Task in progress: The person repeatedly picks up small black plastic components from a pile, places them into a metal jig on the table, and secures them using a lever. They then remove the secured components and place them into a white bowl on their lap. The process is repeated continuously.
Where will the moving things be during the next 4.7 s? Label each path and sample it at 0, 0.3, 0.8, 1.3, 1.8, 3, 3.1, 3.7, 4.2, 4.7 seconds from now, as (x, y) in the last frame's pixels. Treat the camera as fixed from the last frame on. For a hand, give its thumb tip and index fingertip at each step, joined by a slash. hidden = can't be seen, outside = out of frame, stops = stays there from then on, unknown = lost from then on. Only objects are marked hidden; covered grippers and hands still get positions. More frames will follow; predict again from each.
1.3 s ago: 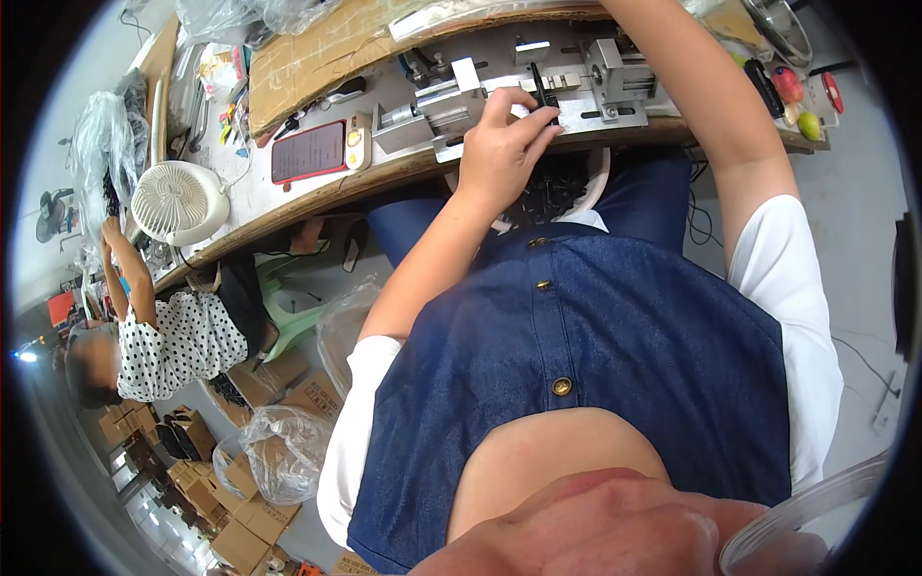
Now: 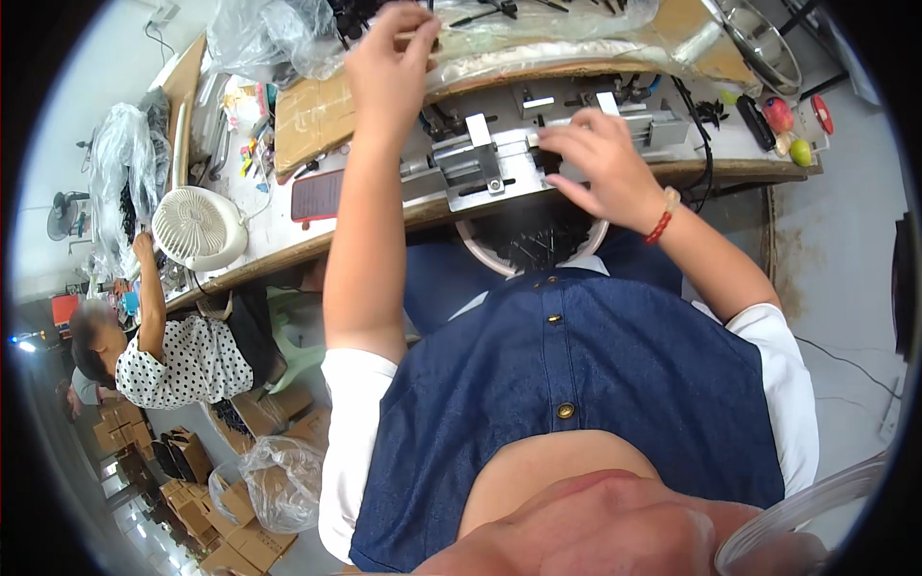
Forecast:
black plastic stemmed component: (413, 36) (517, 113) (557, 153) (551, 147) hidden hidden hidden hidden hidden hidden
black plastic stemmed component: hidden hidden hidden hidden hidden hidden (622, 37) (544, 140) hidden hidden
left hand: (439, 28)/(435, 15) (529, 146)/(529, 115) (568, 183)/(566, 166) (564, 175)/(563, 150) (410, 51)/(407, 40) (557, 176)/(557, 152) (554, 175)/(555, 150) (447, 32)/(454, 27) (552, 174)/(550, 154) (555, 173)/(555, 148)
right hand: (561, 165)/(555, 141) outside outside outside (555, 180)/(552, 162) (625, 6)/(620, 10) (625, 47)/(620, 46) (557, 177)/(552, 160) (516, 7)/(520, 4) (555, 46)/(556, 28)

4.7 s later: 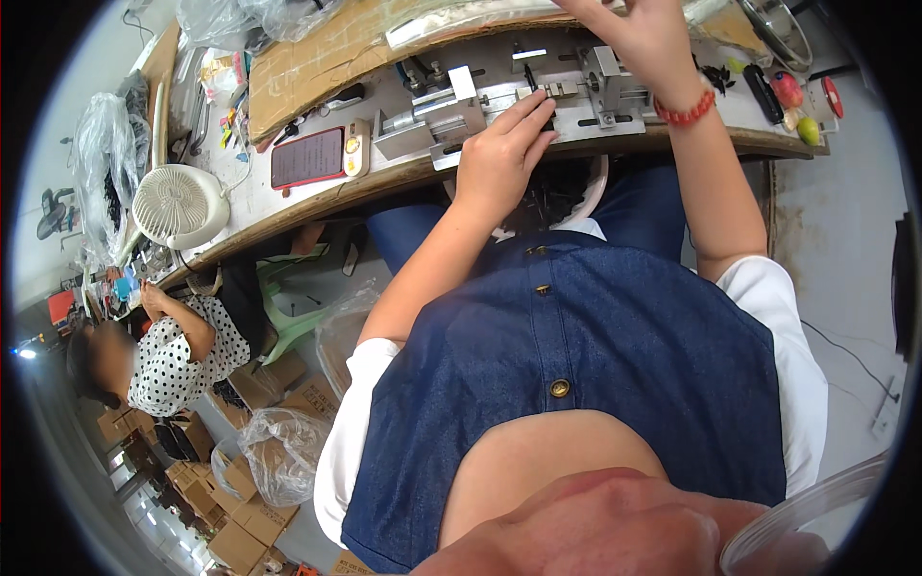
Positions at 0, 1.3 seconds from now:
right hand: (561, 0)/outside outside

